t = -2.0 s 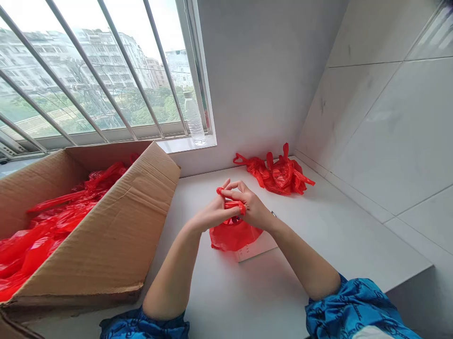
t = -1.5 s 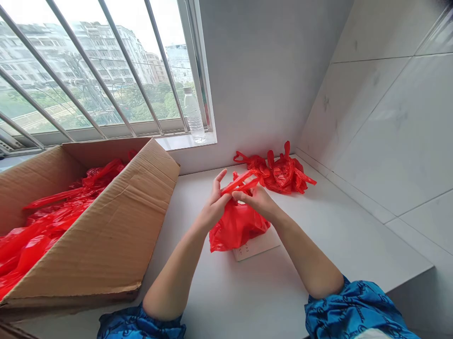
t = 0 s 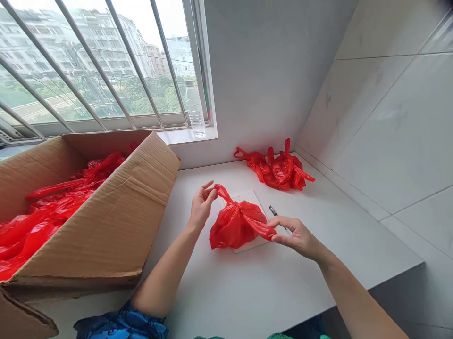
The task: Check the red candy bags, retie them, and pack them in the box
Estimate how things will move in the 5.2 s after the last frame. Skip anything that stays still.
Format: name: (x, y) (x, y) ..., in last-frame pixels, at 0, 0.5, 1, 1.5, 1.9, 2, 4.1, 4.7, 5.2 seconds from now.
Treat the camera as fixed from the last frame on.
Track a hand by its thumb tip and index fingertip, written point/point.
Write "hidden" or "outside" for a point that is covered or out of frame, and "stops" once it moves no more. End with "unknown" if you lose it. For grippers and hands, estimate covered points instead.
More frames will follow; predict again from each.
red plastic candy bag: (236, 227) (240, 231) (241, 235) (245, 248) (188, 305) (115, 294) hidden hidden hidden
red plastic candy bag: (287, 171) (287, 171) (287, 171) (287, 171) (287, 171) (287, 171) (289, 169) (246, 198) (243, 219)
left hand: (216, 190)/(213, 183) (238, 226)/(241, 207) (238, 231)/(239, 210) (247, 250)/(242, 228) (189, 269)/(185, 269) (80, 251)/(97, 238) (178, 269)/(188, 262) (202, 221)/(208, 214) (243, 216)/(242, 208)
right hand: (273, 234)/(269, 232) (239, 226)/(238, 199) (237, 229)/(237, 206) (249, 244)/(251, 245) (258, 246)/(253, 251) (260, 237)/(257, 244) (288, 159)/(292, 163) (260, 185)/(255, 182) (257, 206)/(253, 205)

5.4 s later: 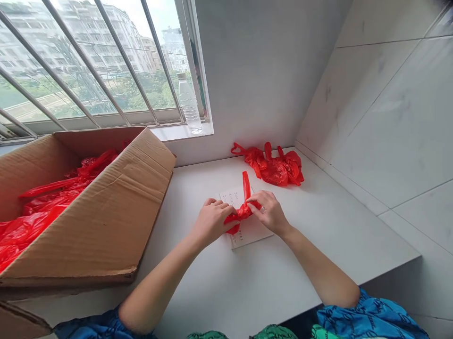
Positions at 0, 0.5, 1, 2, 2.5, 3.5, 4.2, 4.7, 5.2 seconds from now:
red plastic candy bag: (237, 216) (236, 213) (240, 218) (240, 215) (249, 214) (245, 224) (243, 222) stops
left hand: (240, 219)/(235, 217) (213, 202)/(213, 208) (235, 205)/(237, 206) (206, 211)/(212, 219) (251, 241)/(251, 227) (236, 247)/(229, 219) (236, 239)/(230, 214) (230, 225)/(232, 223) (226, 227)/(227, 232)
right hand: (250, 206)/(247, 204) (263, 200)/(263, 203) (249, 206)/(250, 207) (269, 203)/(266, 200) (250, 240)/(246, 195) unknown

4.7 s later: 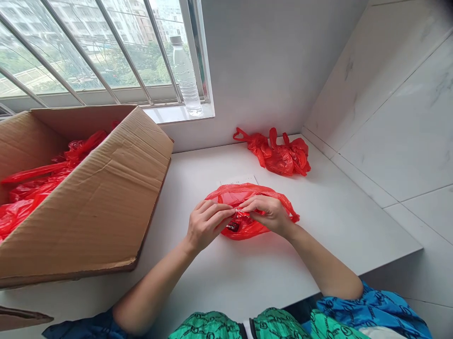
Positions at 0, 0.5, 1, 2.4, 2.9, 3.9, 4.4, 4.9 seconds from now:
left hand: (232, 216)/(234, 214) (228, 218)/(229, 224) (230, 216)/(228, 214) (225, 215)/(231, 212) (233, 212)/(229, 218) (230, 212)/(234, 206) (234, 220)/(239, 217) (234, 215)/(235, 205)
right hand: (247, 214)/(242, 215) (246, 202)/(239, 207) (244, 209)/(243, 210) (239, 216)/(237, 207) (239, 217)/(243, 209) (251, 200)/(247, 206) (257, 199)/(251, 201) (245, 211)/(235, 200)

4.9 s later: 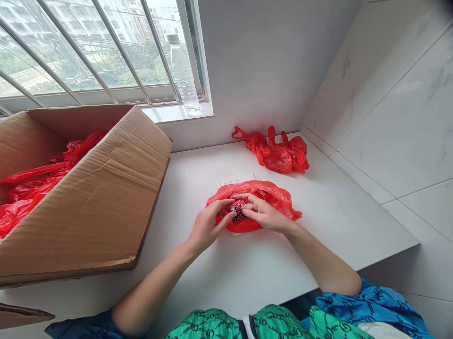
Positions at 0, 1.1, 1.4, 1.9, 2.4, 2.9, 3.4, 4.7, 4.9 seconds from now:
red plastic candy bag: (248, 206) (252, 205) (252, 205) (249, 205) (252, 203) (242, 214) (238, 207) (233, 208) (237, 208)
left hand: (233, 213)/(234, 203) (229, 212)/(235, 204) (228, 211)/(234, 204) (209, 223)/(200, 209) (195, 186)/(196, 187) (221, 160)/(227, 141) (233, 184)/(236, 183) (216, 177)/(216, 167) (203, 178)/(204, 172)

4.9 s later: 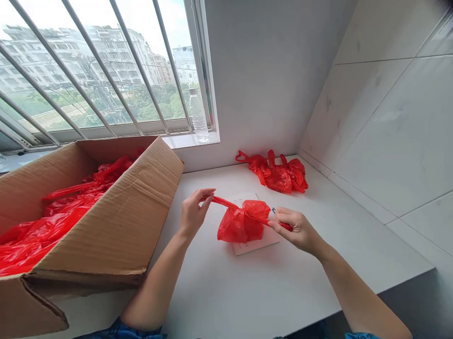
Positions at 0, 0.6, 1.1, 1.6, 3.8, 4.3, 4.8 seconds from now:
red plastic candy bag: (243, 222) (244, 227) (243, 226) (243, 228) (83, 205) (85, 201) (87, 197)
left hand: (213, 194)/(214, 190) (246, 217)/(246, 201) (243, 219)/(244, 206) (241, 222)/(244, 215) (111, 182)/(106, 175) unknown
right hand: (273, 221)/(287, 233) (246, 225)/(242, 198) (242, 230)/(242, 208) (245, 228)/(243, 207) (243, 232)/(245, 239) (247, 217)/(249, 228) (256, 185)/(254, 181)

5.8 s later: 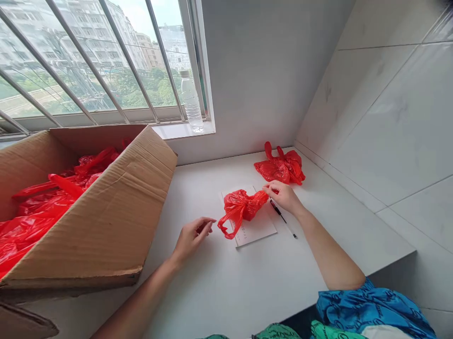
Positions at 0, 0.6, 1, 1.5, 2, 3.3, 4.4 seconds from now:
red plastic candy bag: (241, 205) (241, 204) (237, 207) (241, 210) (241, 206) (246, 218) (245, 219)
left hand: (214, 230)/(218, 231) (227, 205)/(231, 205) (226, 210)/(228, 202) (224, 204)/(227, 197) (233, 208)/(232, 201) (245, 222)/(243, 199) (248, 229)/(238, 202)
right hand: (263, 190)/(269, 199) (251, 209)/(255, 202) (250, 205)/(249, 200) (258, 199)/(255, 197) (255, 208)/(257, 210) (245, 211)/(244, 198) (240, 217)/(241, 198)

